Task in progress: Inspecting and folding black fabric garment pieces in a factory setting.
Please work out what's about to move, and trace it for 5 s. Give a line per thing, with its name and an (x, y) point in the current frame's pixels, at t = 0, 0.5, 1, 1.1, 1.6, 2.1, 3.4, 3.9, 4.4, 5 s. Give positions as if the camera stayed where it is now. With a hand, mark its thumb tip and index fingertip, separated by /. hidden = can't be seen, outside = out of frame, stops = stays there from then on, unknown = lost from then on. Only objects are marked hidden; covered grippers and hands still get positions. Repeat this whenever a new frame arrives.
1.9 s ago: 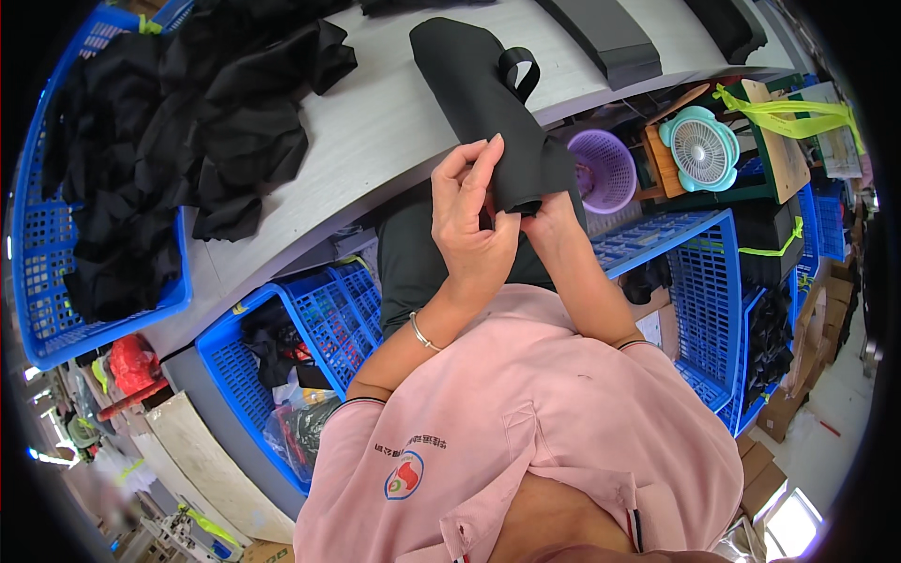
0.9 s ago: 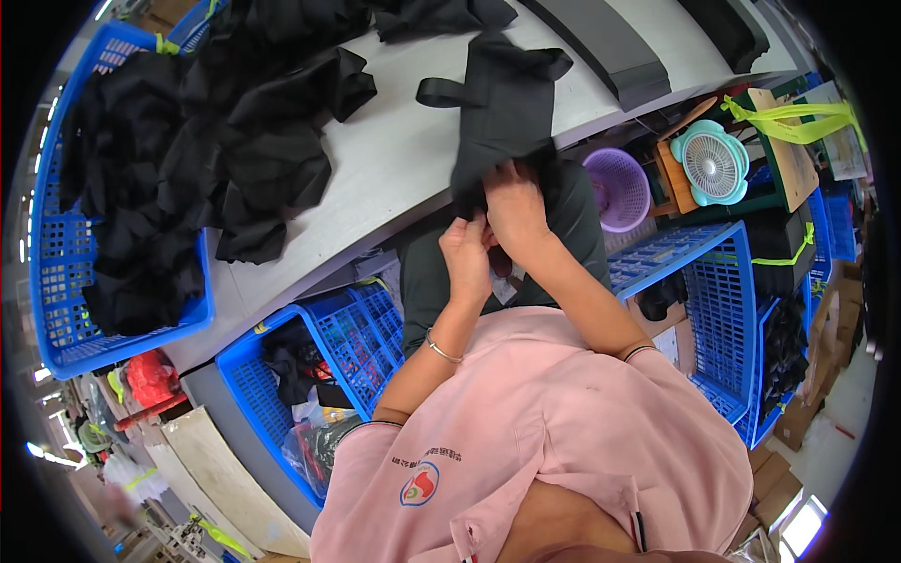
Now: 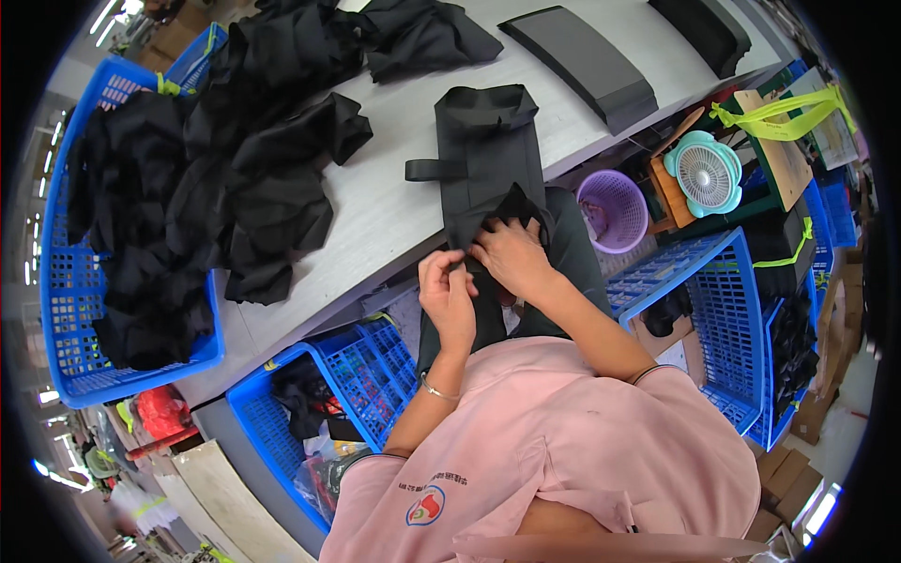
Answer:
black fabric cover with loop strap: (489, 169) (492, 222) (557, 272) (613, 280) (711, 296) hidden hidden hidden hidden hidden
black fabric cover with loop strap: (427, 38) (427, 38) (427, 38) (427, 38) (427, 38) (427, 38) (494, 173) (532, 188) (530, 227) (544, 259)
left hand: (461, 267)/(455, 257) (485, 256)/(487, 242) (527, 282)/(537, 269) (546, 284)/(554, 269) (521, 300)/(526, 287) (508, 294)/(518, 282) (541, 261)/(542, 253) (544, 280)/(542, 275) (569, 319)/(568, 315) (498, 220)/(493, 214)
right hand: (472, 249)/(475, 235) (541, 313)/(536, 297) (626, 268)/(610, 253) (662, 286)/(651, 278) (734, 315)/(730, 318) (553, 131)/(556, 114) (501, 227)/(482, 211) (505, 195)/(502, 164) (505, 208)/(503, 169) (496, 245)/(478, 222)

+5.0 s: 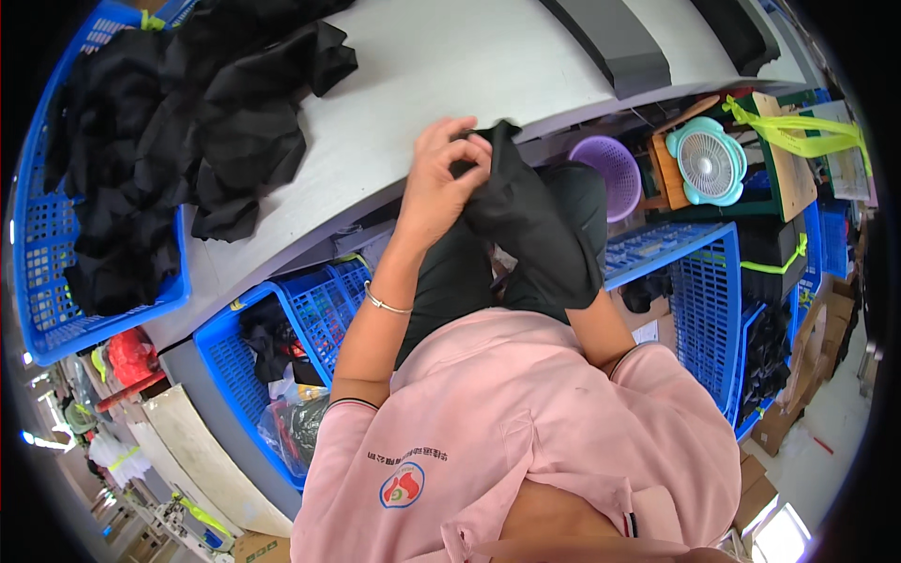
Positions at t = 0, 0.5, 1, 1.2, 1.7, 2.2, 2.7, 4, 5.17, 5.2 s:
black fabric cover with loop strap: (528, 214) (541, 144) (428, 189) (438, 181) (476, 240) (495, 310) (431, 252) (439, 225) (466, 99) (458, 97)
left hand: (482, 167)/(477, 159) (540, 235)/(543, 219) (366, 101)/(382, 100) (376, 118)/(388, 118) (444, 177)/(470, 178) (489, 268)/(528, 219) (406, 183)/(429, 152) (397, 209)/(423, 190) (379, 121)/(423, 105) (371, 121)/(416, 102)
right hand: (477, 192)/(460, 166) (508, 116)/(505, 92) (478, 273)/(465, 258) (513, 251)/(513, 225) (487, 171)/(482, 185) (420, 281)/(422, 279) (478, 224)/(503, 173) (496, 177)/(493, 151) (499, 118)/(479, 100) (508, 117)/(487, 97)

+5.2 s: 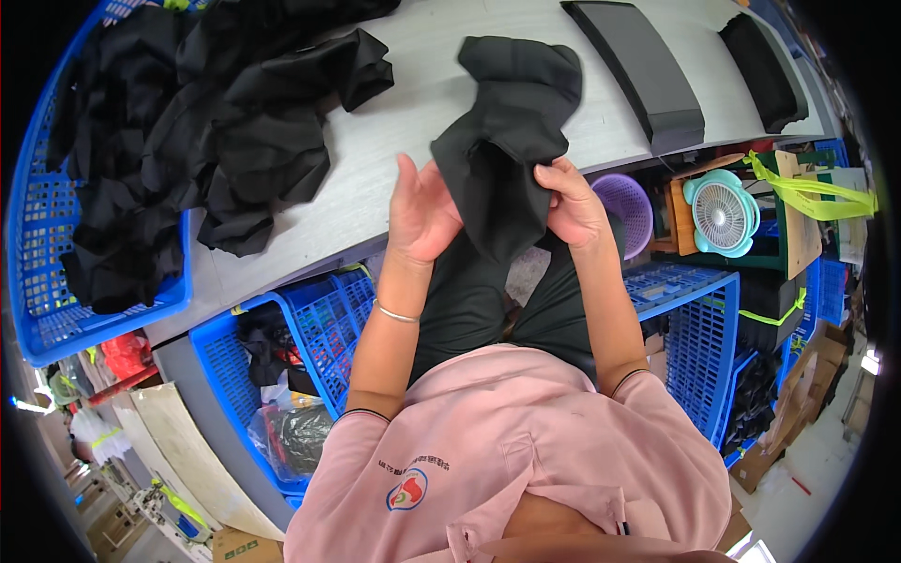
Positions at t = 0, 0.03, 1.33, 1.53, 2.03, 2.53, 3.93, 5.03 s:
black fabric cover with loop strap: (507, 141) (501, 139) (497, 92) (497, 92) (497, 92) (497, 92) (500, 112) (563, 168)
dark gray stiff insert panel: (642, 68) (642, 68) (642, 68) (639, 60) (627, 128) (541, 274) (522, 219) hidden
left hand: (412, 150)/(459, 139) (403, 149)/(453, 135) (446, 151)/(405, 124) (445, 175)/(400, 147) (520, 232)/(536, 214) (545, 268)/(566, 254) (502, 228)/(543, 206) (533, 280)/(532, 274)
right hand: (539, 168)/(520, 144) (549, 169)/(528, 143) (590, 108)/(616, 87) (632, 83)/(649, 72) (609, 193)/(619, 192) (569, 338)/(574, 331) (527, 227)/(532, 194) (577, 182)/(564, 160)

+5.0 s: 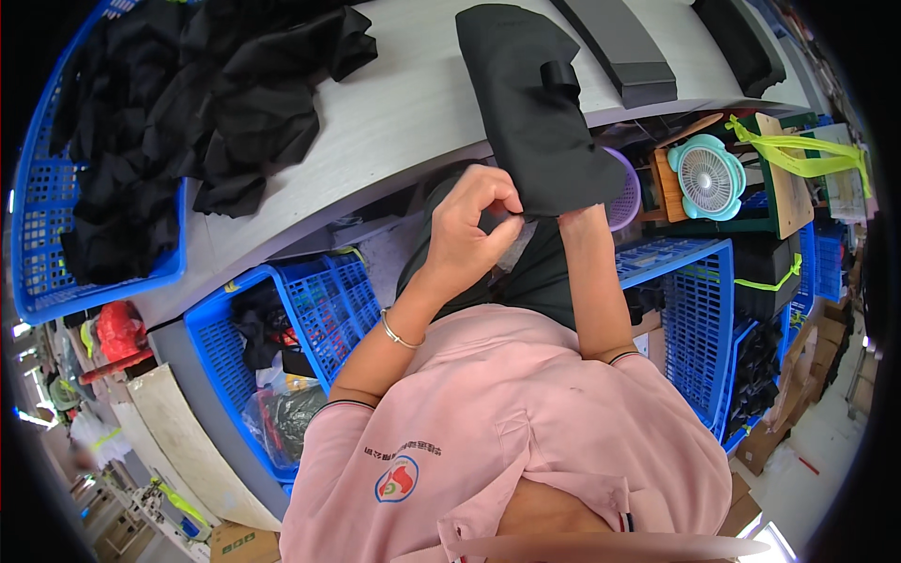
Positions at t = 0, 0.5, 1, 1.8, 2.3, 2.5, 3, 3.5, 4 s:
black fabric cover with loop strap: (535, 115) (547, 107) (526, 122) (514, 116) (511, 101) (487, 94) (489, 78) (474, 93) (467, 112)
left hand: (513, 216)/(510, 205) (519, 215)/(503, 195) (483, 182)/(500, 156) (493, 202)/(496, 159) (462, 202)/(450, 157) (424, 189)/(420, 161) (464, 186)/(473, 184) (487, 209)/(484, 190) (432, 220)/(435, 202)
right hand: (552, 132)/(539, 115) (552, 125)/(527, 115) (539, 142)/(526, 134) (533, 138)/(514, 125) (516, 136)/(500, 120) (477, 150)/(478, 123) (457, 173)/(456, 145) (449, 173)/(455, 157) (457, 191)/(461, 172)

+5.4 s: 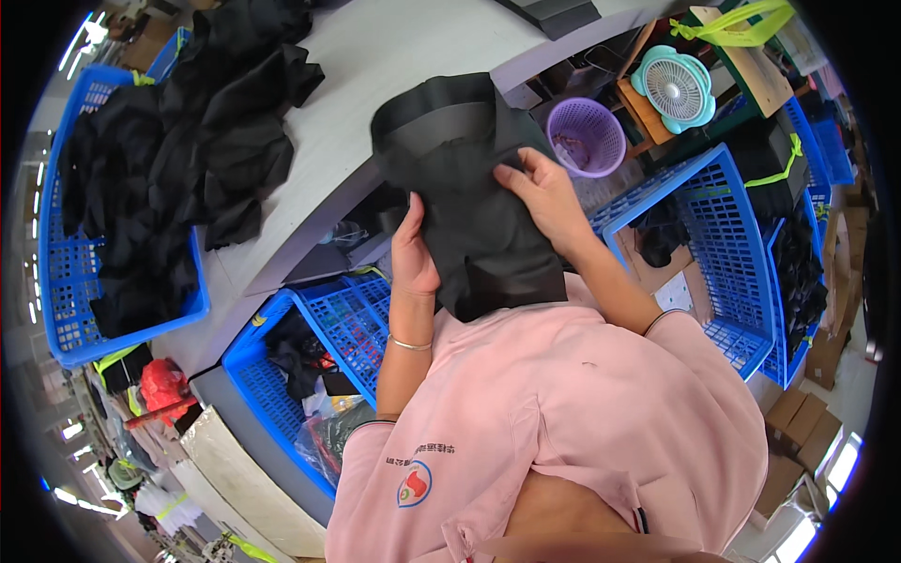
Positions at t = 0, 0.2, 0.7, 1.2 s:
black fabric cover with loop strap: (467, 197) (472, 201) (488, 195) (682, 250)
left hand: (408, 196)/(442, 177) (430, 192)/(440, 177) (445, 194)/(459, 185) (454, 201)/(460, 194)
right hand: (499, 171)/(493, 172) (502, 181)/(500, 185) (528, 179)/(525, 170) (703, 264)/(703, 260)

